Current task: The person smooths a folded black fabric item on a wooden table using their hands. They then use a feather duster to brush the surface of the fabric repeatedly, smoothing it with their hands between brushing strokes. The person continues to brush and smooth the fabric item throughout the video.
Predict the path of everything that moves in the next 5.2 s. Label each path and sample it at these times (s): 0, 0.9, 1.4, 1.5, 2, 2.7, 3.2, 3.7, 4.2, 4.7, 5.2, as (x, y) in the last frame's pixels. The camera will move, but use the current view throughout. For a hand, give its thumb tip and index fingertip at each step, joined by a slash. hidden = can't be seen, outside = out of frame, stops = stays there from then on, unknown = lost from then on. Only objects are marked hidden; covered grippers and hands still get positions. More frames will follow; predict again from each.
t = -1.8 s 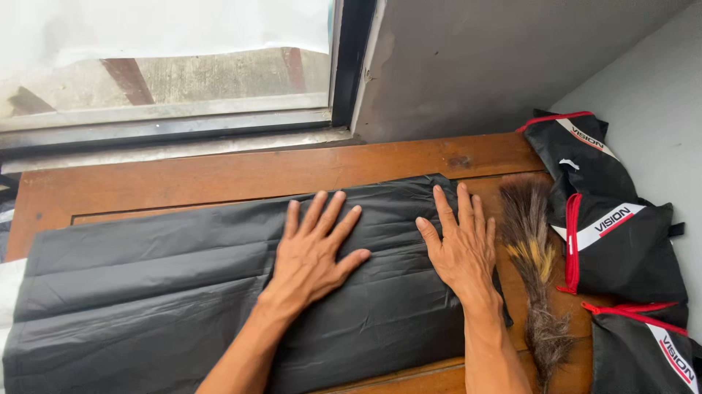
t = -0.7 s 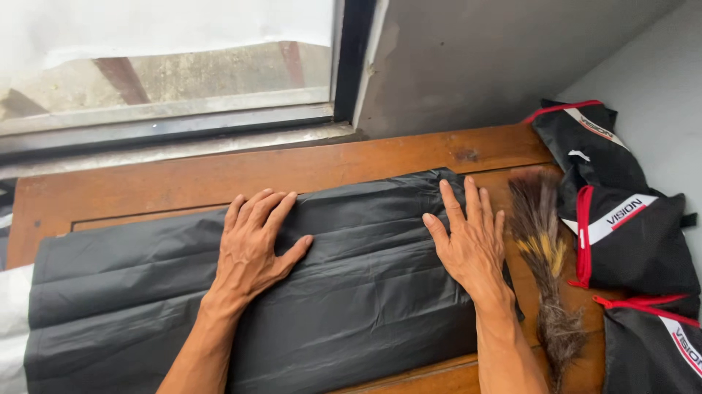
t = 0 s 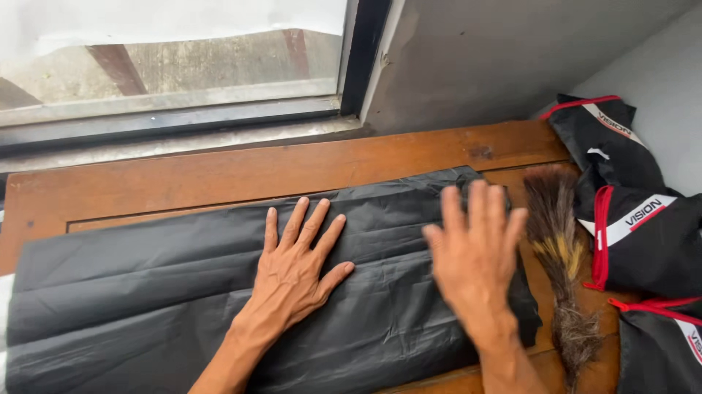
folded black rain garment with silver stripe: (252, 295) (252, 295) (252, 295) (252, 295) (252, 295) (252, 295) (252, 295) (218, 308) (263, 282) stops
left hand: (351, 264)/(342, 218) (359, 271)/(347, 217) (265, 254)/(248, 204) (242, 257)/(221, 209) (240, 256)/(220, 207) (244, 258)/(226, 206) (243, 257)/(227, 204) (232, 269)/(201, 199) (337, 274)/(323, 205) (343, 270)/(329, 202) (354, 264)/(335, 196)
right hand: (428, 228)/(454, 187) (369, 270)/(375, 220) (396, 248)/(408, 201) (392, 248)/(403, 200) (298, 285)/(299, 226) (382, 302)/(388, 248) (350, 372)/(352, 308) (389, 327)/(418, 270) (443, 306)/(477, 263) (403, 300)/(443, 253) (552, 302)/(584, 270)

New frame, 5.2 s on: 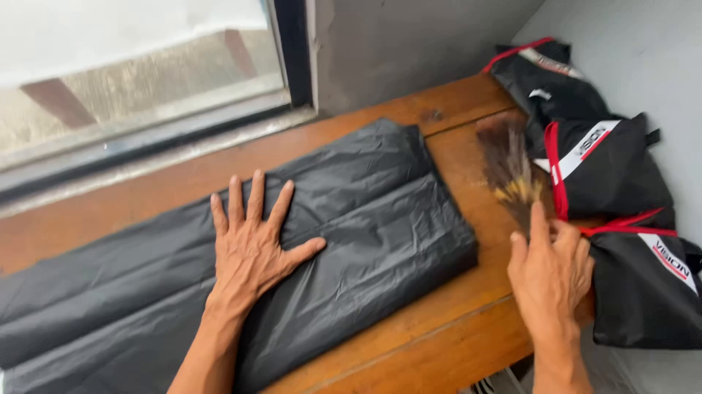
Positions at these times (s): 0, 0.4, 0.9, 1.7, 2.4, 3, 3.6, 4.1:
brown and yellow feather duster: (523, 204) (383, 233) (488, 211) (481, 200) stops
left hand: (320, 245)/(289, 184) (321, 243)/(290, 183) (322, 244)/(290, 183) (322, 239)/(291, 178) (330, 229)/(308, 172) (141, 269)/(99, 237) (108, 278)/(59, 250) (112, 278)/(64, 243)
right hand: (514, 241)/(536, 205) (393, 269)/(388, 236) (496, 238)/(491, 212) (379, 269)/(401, 209) (292, 220)/(304, 171) (285, 222)/(297, 175) outside (361, 251)/(372, 200)

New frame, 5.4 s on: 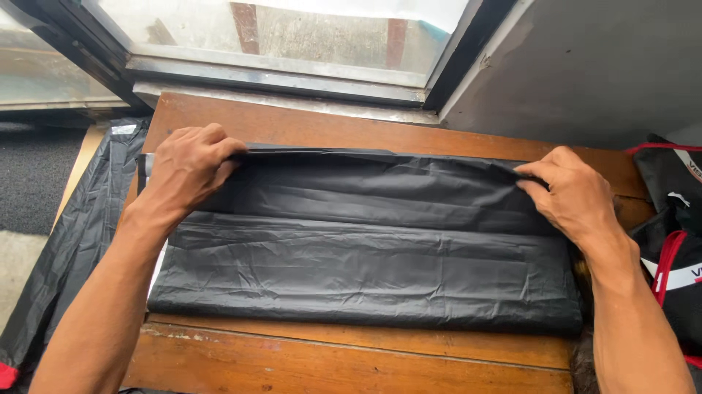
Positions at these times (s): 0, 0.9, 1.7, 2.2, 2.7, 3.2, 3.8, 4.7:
folded black rain garment with silver stripe: (367, 235) (347, 237) (361, 232) stops
brown and yellow feather duster: (586, 301) (586, 301) (586, 301) (608, 292) (454, 274) (470, 280) (418, 284) (359, 274)
left hand: (232, 160)/(241, 149) (238, 318)/(220, 272) (398, 335)/(411, 264) (418, 315)/(435, 265) (430, 315)/(432, 271) (438, 312)/(428, 267) (404, 311)/(448, 267) (392, 332)/(379, 254)
right hand: (522, 185)/(519, 171) (519, 311)/(528, 277) (493, 276)/(517, 238) (582, 346)/(611, 316) (459, 333)/(456, 302) (480, 338)/(473, 307) (421, 345)/(419, 314) (435, 270)/(445, 240)

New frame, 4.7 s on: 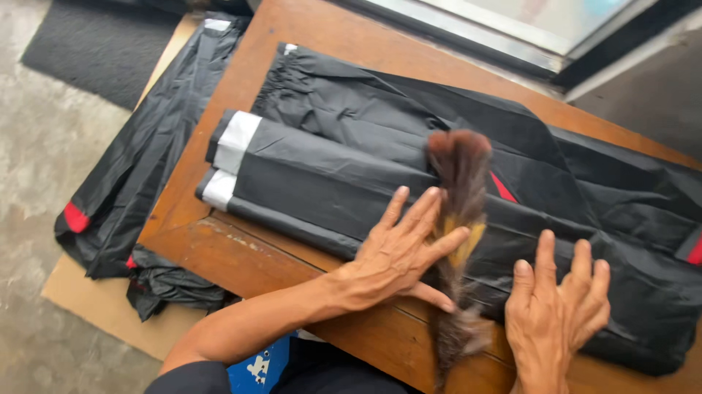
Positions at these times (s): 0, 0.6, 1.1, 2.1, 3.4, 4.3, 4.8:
folded black rain garment with silver stripe: (444, 206) (444, 206) (444, 206) (444, 206) (472, 204) (459, 195) (479, 197)
brown and yellow feather duster: (457, 243) (317, 183) (394, 215) (476, 268) (468, 263) (632, 309) (649, 288)
left hand: (452, 311)/(467, 228) (335, 239)/(333, 152) (373, 265)/(371, 201) (405, 266)/(419, 232) (457, 298)/(467, 268) (408, 290)/(454, 240) (408, 278)/(410, 223)
right hand: (522, 266)/(546, 237) (507, 260)/(550, 240) (407, 284)/(430, 232) (516, 310)/(517, 300) (489, 302)/(498, 297) (621, 358)/(638, 344) (616, 335)/(644, 320)

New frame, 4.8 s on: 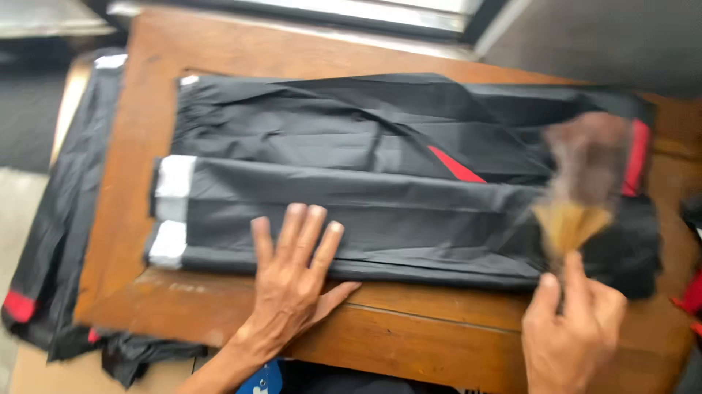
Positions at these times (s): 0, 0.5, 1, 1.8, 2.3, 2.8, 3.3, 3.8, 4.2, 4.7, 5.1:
folded black rain garment with silver stripe: (400, 181) (378, 185) (390, 185) (393, 183) (399, 176) (377, 169) (382, 177) (387, 179) (383, 178) (386, 183) (390, 179)
brown and yellow feather duster: (573, 224) (333, 222) outside outside (515, 197) (624, 169) (479, 190) (496, 175) (578, 152) (530, 178) (378, 208)
left hand: (357, 278)/(338, 227) (321, 271)/(317, 260) (366, 256)/(362, 250) (412, 81)/(400, 71) (417, 84)/(418, 72) (409, 74)/(410, 66) (407, 80)/(408, 76) (405, 83)/(405, 80) (404, 83)/(402, 79) (400, 85)/(395, 85) (392, 76)/(392, 92)
right hand: (556, 275)/(575, 255) (389, 256)/(369, 228) (664, 304)/outside (647, 307)/(693, 306) (515, 254)/(517, 232) (617, 210)/(642, 189) (502, 230)/(491, 195) (514, 217)/(509, 183) (565, 203)/(587, 162) (507, 213)/(511, 175) (380, 247)/(388, 205)

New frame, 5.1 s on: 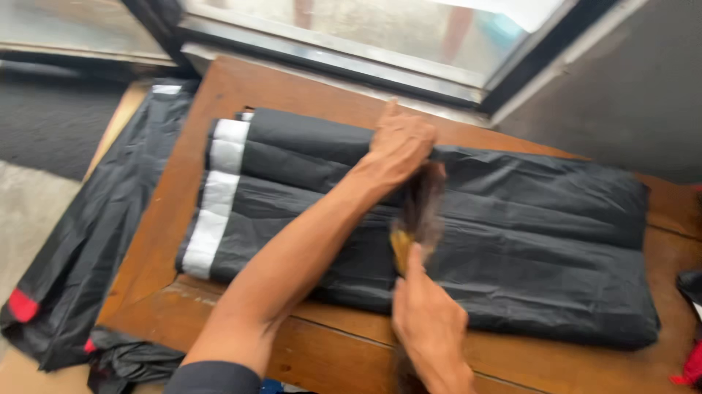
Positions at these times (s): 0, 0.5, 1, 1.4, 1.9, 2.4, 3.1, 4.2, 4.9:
folded black rain garment with silver stripe: (411, 224) (421, 226) (408, 231) (410, 246) (381, 262) (380, 263) (396, 202) (393, 220) (393, 220)
brown and yellow feather duster: (410, 246) (278, 223) (676, 323) outside outside outside outside outside (558, 240)
left hand: (425, 136)/(423, 150) (427, 142)/(428, 147) (445, 153)/(428, 149) (435, 184)/(415, 173) (369, 210)/(376, 170) (327, 189)/(311, 174) (294, 237)/(305, 237) (508, 248)/(518, 186) (507, 247)/(515, 187)
right hand: (403, 284)/(414, 246) (301, 237)/(289, 222) (653, 351)/(674, 325) (633, 287)/(674, 259) (523, 222)/(536, 184) (540, 234)/(558, 223) (555, 318)/(538, 308) outside (563, 328)/(566, 285)

